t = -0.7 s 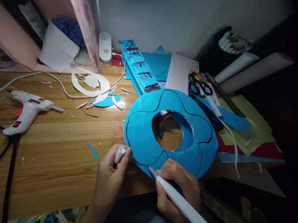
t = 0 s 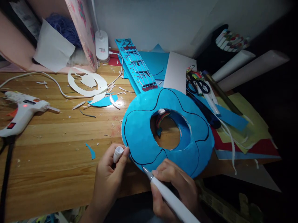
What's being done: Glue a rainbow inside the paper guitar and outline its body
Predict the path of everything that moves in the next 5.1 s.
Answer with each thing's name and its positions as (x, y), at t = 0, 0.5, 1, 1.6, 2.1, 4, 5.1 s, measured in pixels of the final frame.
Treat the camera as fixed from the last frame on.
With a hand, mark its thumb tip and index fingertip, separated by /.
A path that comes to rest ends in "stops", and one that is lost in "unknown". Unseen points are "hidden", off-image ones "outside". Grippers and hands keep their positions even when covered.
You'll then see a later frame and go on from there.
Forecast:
white marker pen: (173, 199) (182, 197) (180, 198) (189, 195) (191, 193) (190, 193) (171, 151)
white marker cap: (118, 154) (118, 153) (116, 153) (115, 153) (114, 153) (116, 154) (124, 152)
left hand: (129, 149)/(127, 157) (129, 149)/(128, 155) (128, 149)/(127, 154) (127, 147)/(126, 153) (125, 148)/(125, 154) (127, 149)/(125, 156) (135, 147)/(132, 158)
right hand: (157, 182)/(157, 185) (165, 176)/(167, 183) (162, 176)/(163, 183) (165, 173)/(170, 180) (166, 170)/(171, 174) (171, 177)/(173, 176) (145, 141)/(144, 135)

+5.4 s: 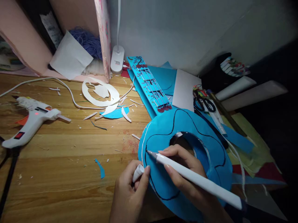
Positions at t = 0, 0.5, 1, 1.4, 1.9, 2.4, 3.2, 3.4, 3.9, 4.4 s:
white marker pen: (198, 181) (197, 178) (192, 175) (191, 172) (193, 172) (192, 176) (195, 177) (195, 177) (201, 180) (233, 189)
right hand: (164, 163)/(162, 157) (163, 164)/(162, 159) (163, 160)/(160, 152) (164, 158)/(161, 148) (165, 156)/(162, 146) (166, 156)/(164, 145) (167, 153)/(167, 143) (168, 154)/(168, 144) (174, 152)/(175, 145) (199, 152)/(200, 145)

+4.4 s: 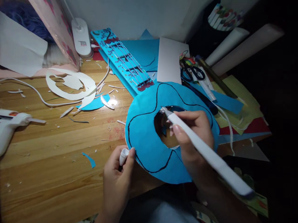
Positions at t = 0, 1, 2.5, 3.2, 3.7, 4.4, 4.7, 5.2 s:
blue paper guitar: (159, 100) (159, 100) (131, 95) stops
white marker pen: (207, 152) (233, 132) (183, 146) (186, 152) (188, 152) (187, 151) (186, 151) (187, 148)
white marker cap: (123, 156) (123, 155) (84, 150) stops
left hand: (134, 149)/(132, 159) (134, 150)/(132, 159) (96, 138)/(100, 140) stops
right hand: (176, 124)/(177, 117) (191, 114)/(192, 104) (147, 150)/(146, 145) (150, 158)/(149, 152) (153, 160)/(150, 157) (154, 164)/(151, 160) (154, 162)/(151, 162) (156, 162)/(158, 162)

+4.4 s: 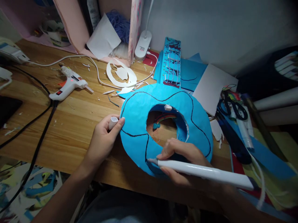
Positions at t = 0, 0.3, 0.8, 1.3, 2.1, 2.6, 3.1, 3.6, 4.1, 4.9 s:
blue paper guitar: (168, 98) (168, 98) (168, 99) (169, 99) (179, 101) (179, 100) (178, 100) (177, 100) stops
white marker pen: (205, 172) (203, 170) (206, 169) (209, 167) outside outside outside outside outside outside
white marker cap: (113, 122) (113, 122) (113, 122) (113, 121) (122, 129) (121, 129) (121, 128) stops
left hand: (126, 119)/(124, 122) (126, 118)/(124, 122) (126, 119)/(124, 122) (126, 119)/(124, 123) (138, 135)/(130, 131) (138, 134)/(130, 130) (137, 133)/(129, 130) (136, 134)/(125, 129) (132, 133)/(123, 126) (133, 134)/(123, 128)
right hand: (162, 165)/(163, 161) (163, 164)/(162, 162) (166, 165)/(168, 166) (165, 168)/(168, 170) (190, 205)/(205, 212) (180, 200)/(192, 205) (183, 203)/(195, 206) (194, 201)/(203, 205) (196, 198)/(207, 204) (202, 189)/(214, 193)

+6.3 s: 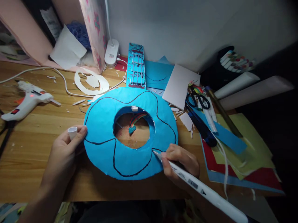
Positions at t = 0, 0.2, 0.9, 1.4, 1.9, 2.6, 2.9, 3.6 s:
white marker pen: (201, 188) (202, 187) (206, 190) (206, 192) (205, 191) (197, 202) (194, 204) (180, 212)
right hand: (162, 155)/(165, 166) (163, 154)/(166, 165) (163, 160)/(171, 174) (163, 159)/(168, 173) (163, 158)/(167, 170) (162, 169)/(163, 180) (161, 172)/(160, 181) (157, 183)/(154, 190)

